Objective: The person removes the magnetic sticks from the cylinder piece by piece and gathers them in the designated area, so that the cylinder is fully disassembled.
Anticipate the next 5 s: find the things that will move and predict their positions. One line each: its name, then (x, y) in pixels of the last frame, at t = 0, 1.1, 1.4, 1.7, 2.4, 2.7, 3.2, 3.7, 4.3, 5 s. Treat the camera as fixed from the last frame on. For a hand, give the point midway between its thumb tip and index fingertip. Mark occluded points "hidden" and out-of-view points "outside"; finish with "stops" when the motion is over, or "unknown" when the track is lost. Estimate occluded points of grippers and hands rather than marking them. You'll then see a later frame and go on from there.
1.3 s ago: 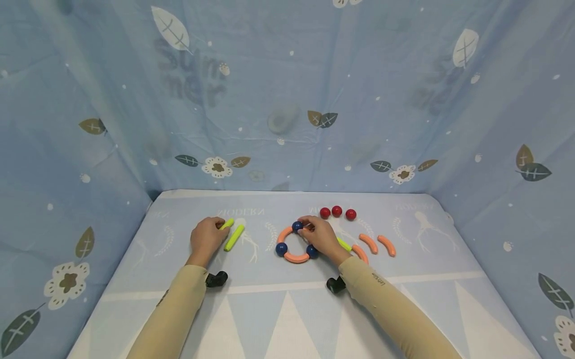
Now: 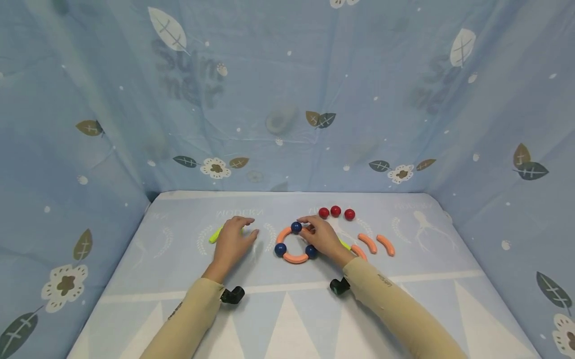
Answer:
blue magnetic ball: (296, 227) (296, 227) (296, 227) (296, 227) (291, 227) (288, 227) (283, 227) stops
blue magnetic ball: (311, 251) (311, 251) (312, 251) (311, 251) (309, 247) (309, 245) (309, 240) stops
orange curved stick: hidden (307, 234) (307, 234) (307, 234) (303, 232) (302, 231) (298, 229) stops
left hand: (253, 226) (292, 255) (295, 259) (295, 260) (294, 260) (295, 261) (296, 262) (296, 262) (286, 254) (280, 253)
right hand: (296, 228) (305, 252) (305, 252) (305, 251) (303, 249) (304, 246) (304, 240) (306, 239) (309, 243) (296, 258)

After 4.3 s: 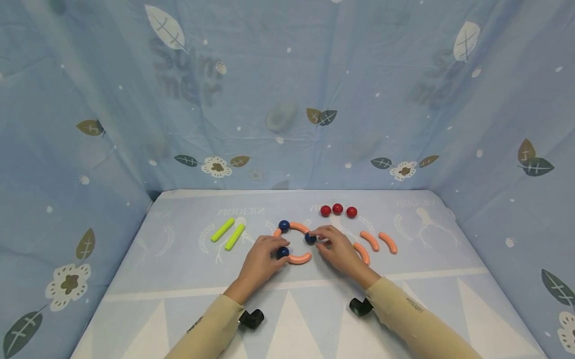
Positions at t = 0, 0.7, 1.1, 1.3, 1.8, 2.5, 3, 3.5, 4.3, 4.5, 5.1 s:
orange curved stick: (300, 260) (299, 260) (299, 259) (299, 259) (300, 260) (329, 261) (365, 240) (375, 222) stops
right hand: (310, 241) (298, 256) (291, 261) (290, 261) (291, 262) (320, 261) (358, 240) (370, 222) (368, 224) (369, 223) (364, 223)

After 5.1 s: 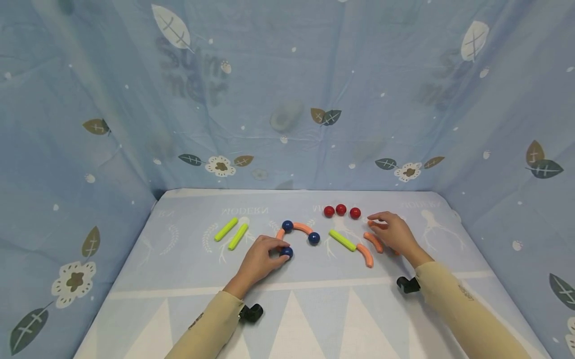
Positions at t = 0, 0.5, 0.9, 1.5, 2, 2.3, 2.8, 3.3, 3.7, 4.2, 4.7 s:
blue magnetic ball: (287, 226) (287, 227) (287, 229) (287, 232) (287, 231) (287, 231) (286, 231) (280, 237) (279, 238) stops
blue magnetic ball: (287, 252) (288, 254) (291, 256) (295, 258) (295, 258) (295, 258) (296, 258) (300, 261) (302, 260) (304, 262) (315, 246)
orange curved stick: (303, 227) (303, 228) (302, 229) (303, 229) (302, 229) (302, 229) (302, 229) (296, 230) (293, 231) stops
orange curved stick: (280, 236) (281, 237) (281, 239) (282, 243) (284, 248) (284, 248) (284, 248) (285, 255) (286, 257) stops
left hand: (287, 252) (288, 253) (292, 256) (295, 256) (280, 237) (282, 233) (285, 232) (280, 237) (280, 239) stops
right hand: (368, 224) (353, 234) (340, 239) (322, 250) (307, 255) (298, 256) (290, 259) (295, 261) (296, 262) (299, 263) (310, 247)

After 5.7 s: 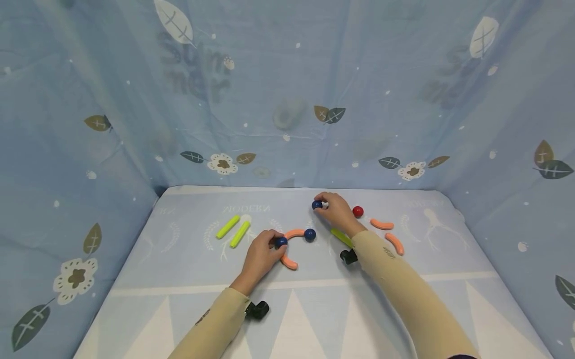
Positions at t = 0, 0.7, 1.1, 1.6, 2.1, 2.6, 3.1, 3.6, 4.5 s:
left hand: (283, 242) (282, 242) (282, 243) (282, 242) (282, 242) (284, 239) (292, 233) stops
right hand: (313, 206) (312, 207) (312, 210) (314, 215) (314, 223) (312, 230) (306, 234) stops

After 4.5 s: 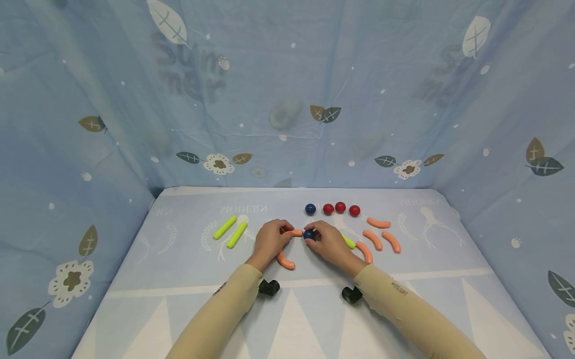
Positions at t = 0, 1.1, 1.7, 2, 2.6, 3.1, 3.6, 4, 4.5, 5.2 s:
blue magnetic ball: (309, 234) (344, 219) stops
left hand: (291, 233) (291, 233) (291, 234) (291, 234) (291, 234) (291, 234) (291, 234) (288, 232) (281, 236) (278, 240)
right hand: (303, 235) (339, 220) (341, 220) (341, 220) (343, 219) (343, 220) (339, 222) (331, 228) (315, 234) (290, 234)

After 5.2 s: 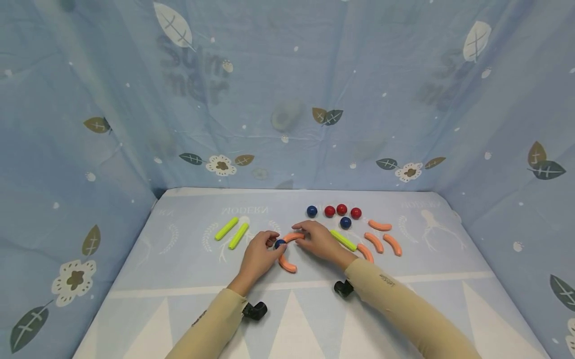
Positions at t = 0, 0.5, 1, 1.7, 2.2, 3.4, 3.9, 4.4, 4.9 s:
blue magnetic ball: (279, 244) (283, 243) (289, 241) stops
orange curved stick: (294, 236) (297, 239) (304, 243) (307, 244) (308, 244) (370, 240) (403, 236) (411, 239) (411, 238)
right hand: (291, 235) (293, 239) (303, 245) (305, 247) (304, 245) (366, 243) (398, 235) (409, 240) (410, 240)

